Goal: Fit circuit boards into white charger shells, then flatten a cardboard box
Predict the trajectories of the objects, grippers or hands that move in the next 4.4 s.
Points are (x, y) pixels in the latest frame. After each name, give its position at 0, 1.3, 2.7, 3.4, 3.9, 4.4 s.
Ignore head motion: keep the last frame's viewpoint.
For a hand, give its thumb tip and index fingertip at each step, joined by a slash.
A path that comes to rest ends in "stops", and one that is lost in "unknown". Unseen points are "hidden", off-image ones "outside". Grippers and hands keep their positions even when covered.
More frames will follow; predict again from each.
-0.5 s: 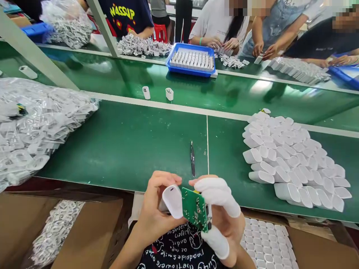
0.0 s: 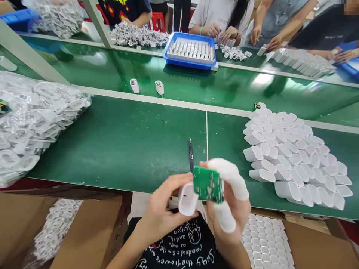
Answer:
white charger shell: (188, 200) (170, 200) (166, 198) (169, 192) stops
green circuit board: (208, 185) (176, 216) (170, 204) (168, 192) stops
left hand: (196, 209)/(192, 181) (172, 199)/(171, 185) (177, 198)/(170, 181) (185, 193)/(168, 181) (180, 189)/(170, 179) (179, 189)/(171, 179)
right hand: (214, 197)/(215, 169) (178, 233)/(175, 213) (172, 216)/(168, 201) (165, 202)/(168, 171) (170, 197)/(169, 182) (173, 197)/(167, 185)

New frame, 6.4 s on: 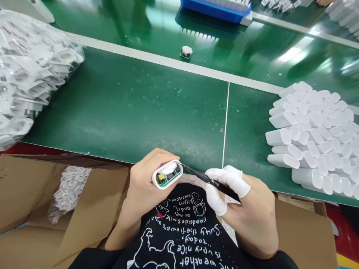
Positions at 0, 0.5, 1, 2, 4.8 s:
white charger shell: (168, 174) (177, 186) (179, 181) (180, 173) (176, 33)
green circuit board: (168, 176) (177, 187) (180, 181) (179, 174) hidden
black tweezers: (208, 179) (212, 187) (216, 184) (205, 144) (205, 144)
left hand: (177, 167)/(180, 163) (180, 188)/(185, 186) (185, 179)/(189, 178) (188, 172)/(188, 173) unknown
right hand: (212, 180)/(206, 176) (214, 185)/(211, 186) (222, 181)/(212, 185) (184, 178)/(180, 167) (141, 77)/(137, 66)

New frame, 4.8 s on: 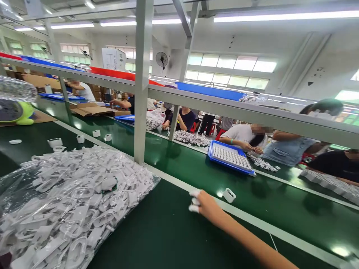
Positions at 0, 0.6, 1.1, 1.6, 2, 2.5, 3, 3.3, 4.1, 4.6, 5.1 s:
right hand: (190, 208)/(189, 198) outside outside outside outside/(227, 265) outside unknown

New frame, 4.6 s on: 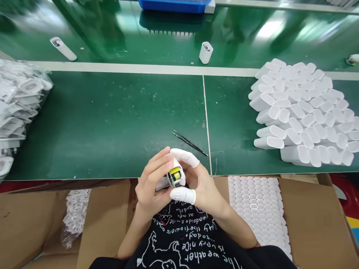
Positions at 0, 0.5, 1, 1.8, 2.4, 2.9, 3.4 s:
white charger shell: (176, 175) (171, 169) (172, 174) (168, 172) (172, 163) (175, 158) (174, 159)
green circuit board: (174, 176) (170, 169) (171, 175) (167, 173) (171, 164) (176, 158) (172, 159)
left hand: (183, 178)/(175, 163) (181, 166)/(164, 152) (180, 168)/(166, 158) (177, 163)/(161, 160) (179, 161)/(165, 152) (178, 161)/(168, 149) (180, 159)/(164, 151)
right hand: (166, 195)/(168, 153) (169, 184)/(174, 158) (172, 179)/(167, 166) (170, 176)/(174, 160) (172, 169)/(173, 154) (172, 162)/(172, 152) (171, 164)/(171, 157)

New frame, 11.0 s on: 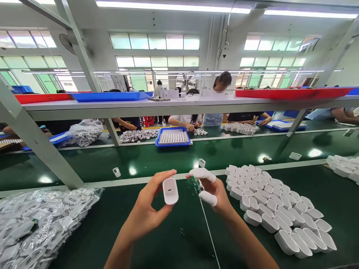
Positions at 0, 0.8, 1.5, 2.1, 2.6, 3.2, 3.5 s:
white charger shell: (171, 191) (185, 196) (183, 193) (184, 188) (187, 186) (188, 187) (189, 189)
green circuit board: (194, 186) (192, 201) (189, 197) (188, 187) (186, 186) (188, 188) (189, 190)
left hand: (169, 197)/(173, 173) (185, 204)/(191, 179) (185, 200)/(190, 177) (183, 195)/(187, 173) (186, 192)/(191, 174) stops
right hand: (196, 194)/(189, 178) (189, 210)/(191, 199) (187, 207)/(190, 196) (183, 198)/(186, 177) (184, 192)/(179, 172) (194, 183)/(189, 185) (196, 183)/(192, 189)

